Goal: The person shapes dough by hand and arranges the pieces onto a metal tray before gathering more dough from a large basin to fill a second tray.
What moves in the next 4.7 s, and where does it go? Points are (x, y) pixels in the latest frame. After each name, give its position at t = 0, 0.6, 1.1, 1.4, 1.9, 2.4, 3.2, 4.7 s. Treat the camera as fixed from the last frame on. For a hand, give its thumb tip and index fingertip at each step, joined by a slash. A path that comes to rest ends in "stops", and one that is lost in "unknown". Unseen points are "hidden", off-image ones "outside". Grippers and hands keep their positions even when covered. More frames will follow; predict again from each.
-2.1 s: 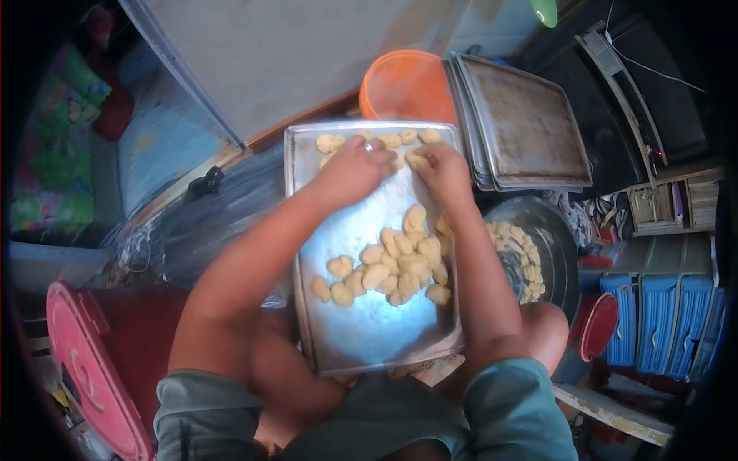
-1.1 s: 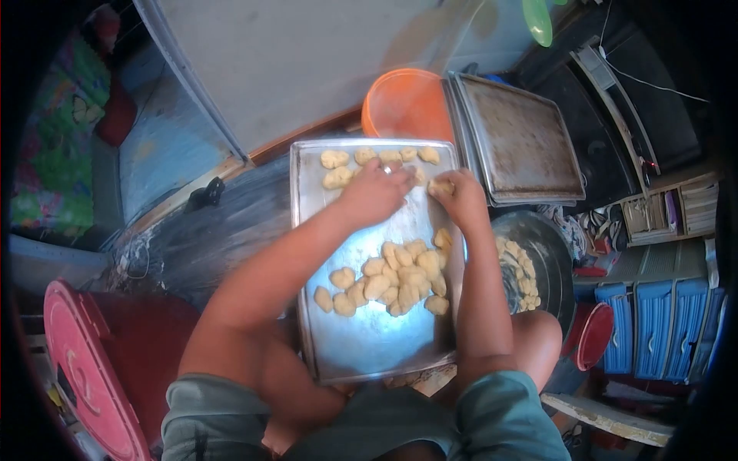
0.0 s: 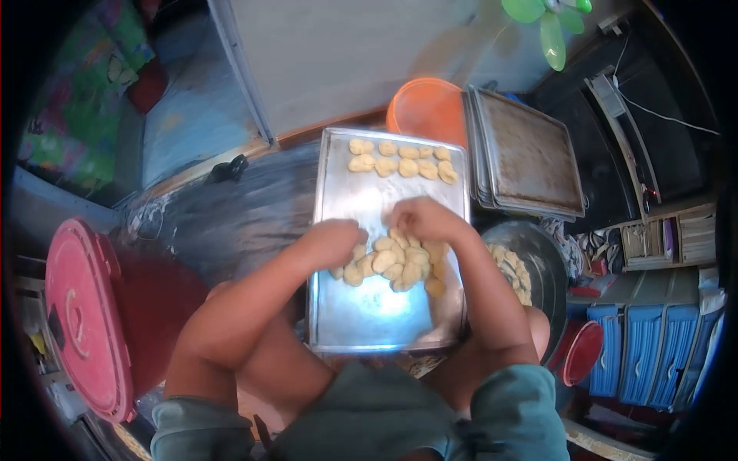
pale dough piece: hidden hidden hidden (418, 233) (428, 187) stops
left hand: (346, 253)/(358, 244) (355, 201)/(364, 192) (370, 191)/(379, 177) (375, 191)/(388, 187) (384, 188)/(394, 182) (400, 187)/(410, 184) (343, 236)/(341, 223) (388, 216)/(399, 205)
right hand: (399, 232)/(395, 223) (388, 188)/(387, 180) (404, 207)/(405, 187) (420, 241)/(423, 224) (449, 201)/(459, 194) (445, 191)/(448, 184) (362, 243)/(365, 224) (416, 230)/(415, 220)

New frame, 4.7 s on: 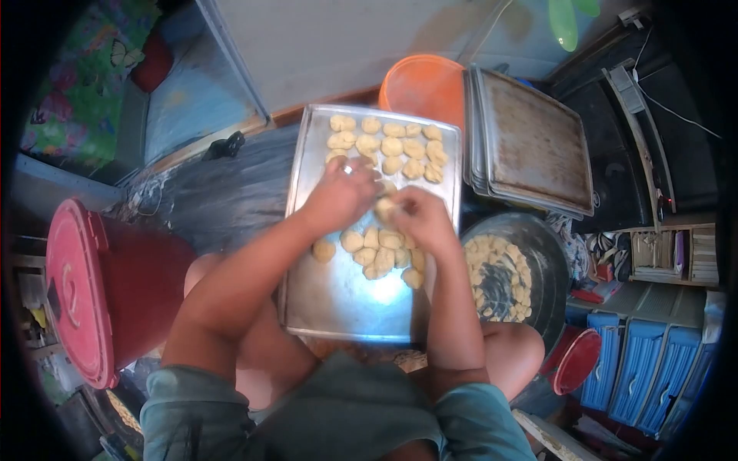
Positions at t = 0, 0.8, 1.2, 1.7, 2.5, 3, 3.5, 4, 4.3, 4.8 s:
pale dough piece: hidden (430, 196) (443, 203) (430, 196) stops
left hand: (363, 197)/(376, 187) (388, 211)/(403, 191) (394, 216)/(408, 201) (373, 230)/(381, 214) (335, 216)/(346, 202) (354, 214)/(356, 205) (361, 221)/(366, 214) (379, 222)/(379, 210) (380, 210)/(389, 199) (360, 238)/(365, 231)
right hand: (391, 215)/(392, 204) (436, 194)/(441, 184) (436, 209)/(449, 191) (439, 212)/(450, 198) (358, 245)/(362, 225) (370, 185)/(365, 175) (392, 240)/(398, 230) (405, 220)/(410, 209) (423, 228)/(438, 216) (421, 220)/(434, 211)

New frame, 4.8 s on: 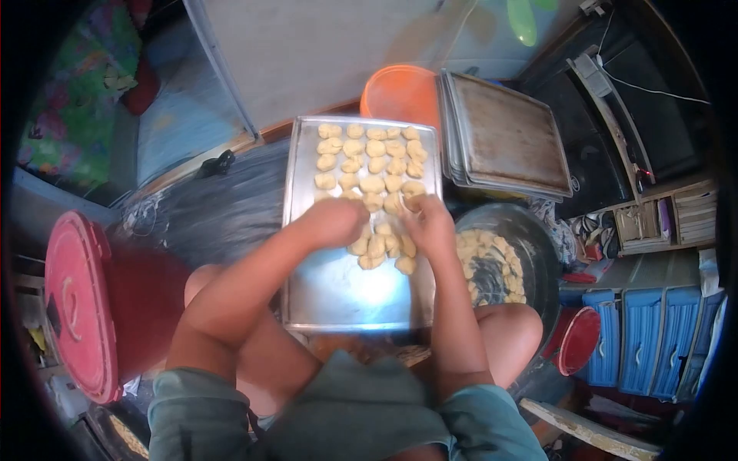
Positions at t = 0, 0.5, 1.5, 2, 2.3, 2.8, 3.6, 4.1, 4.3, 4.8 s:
left hand: (353, 231)/(357, 225) (314, 225)/(316, 220) (358, 231)/(368, 222) (376, 232)/(384, 222) (384, 228)/(386, 224) (388, 255)/(391, 250) (336, 257)/(339, 242) (323, 239)/(327, 232) (330, 251)/(340, 237) (321, 244)/(325, 235)
right hand: (408, 210)/(418, 201) (355, 224)/(353, 213) (378, 247)/(378, 231) (402, 244)/(405, 228) (427, 223)/(426, 219) (411, 234)/(419, 223) (418, 221)/(419, 212) (417, 187)/(429, 182) (422, 245)/(431, 231) (353, 257)/(352, 237)

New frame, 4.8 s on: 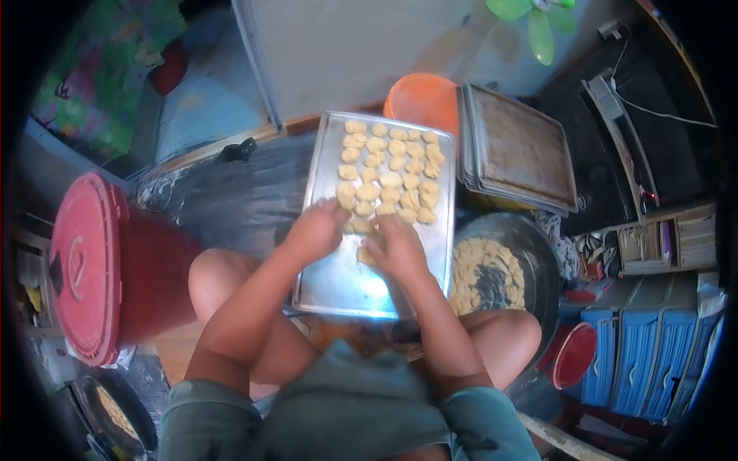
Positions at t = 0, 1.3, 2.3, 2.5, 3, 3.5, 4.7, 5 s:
left hand: (339, 229)/(344, 221) (470, 285)/(488, 271) (482, 256)/(474, 254) (474, 264)/(465, 259) (450, 299)/(454, 285) (455, 280)/(457, 276) (565, 269)/(567, 280) (561, 267)/(566, 280)
right hand: (369, 244)/(369, 225) (530, 263)/(536, 251) (447, 293)/(454, 274) (471, 303)/(477, 300) (449, 299)/(467, 288) (460, 303)/(467, 294) (555, 284)/(565, 279) (556, 286)/(562, 278)

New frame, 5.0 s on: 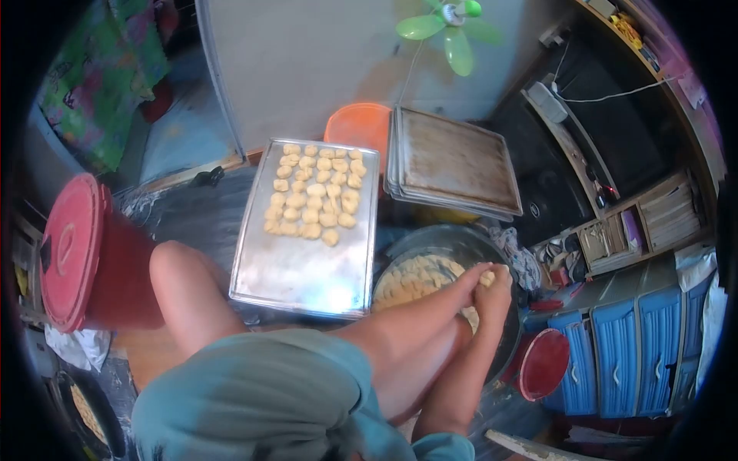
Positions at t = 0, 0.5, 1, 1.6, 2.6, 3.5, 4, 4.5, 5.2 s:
handful of dough pieces: (488, 279) (504, 276) (389, 253) (259, 244) (274, 273) stops
left hand: (491, 260)/(502, 274) (496, 251)/(509, 264) (385, 231)/(401, 242) (252, 241)/(255, 238) (245, 268)/(251, 259) (280, 226)/(286, 204) (275, 221)/(276, 199) (270, 221)/(271, 202) (259, 242)/(264, 236)
right hand: (483, 277)/(491, 269) (512, 275)/(525, 271) (400, 260)/(402, 254) (351, 243)/(348, 232) (255, 324)/(255, 323) (263, 342)/(267, 336) (294, 286)/(289, 273) (303, 248)/(303, 240) (284, 247)/(285, 235)

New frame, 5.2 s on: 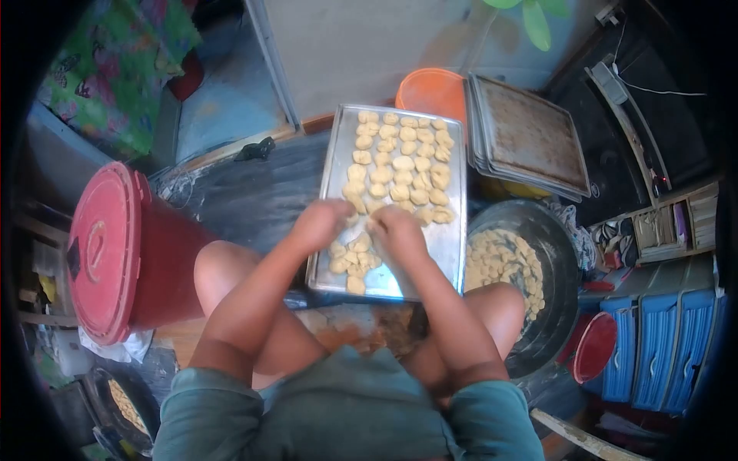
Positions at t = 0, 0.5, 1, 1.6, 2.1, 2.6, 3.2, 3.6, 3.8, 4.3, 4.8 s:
left hand: (344, 224)/(349, 216) (359, 228)/(363, 225) (364, 222)/(369, 218) (363, 224)/(368, 218) (331, 261)/(342, 243) (340, 249)/(343, 235) (359, 252)/(364, 243) (380, 256)/(390, 245) (380, 254)/(391, 246) (339, 274)/(349, 265) (336, 263)/(335, 249)
right hand: (375, 229)/(375, 215) (394, 235)/(398, 227) (413, 242)/(408, 235) (377, 268)/(371, 255) (443, 241)/(440, 233) (367, 257)/(369, 242) (388, 258)/(389, 252) (421, 258)/(417, 253) (413, 254)/(412, 251) (430, 272)/(429, 266) (366, 273)/(363, 264)

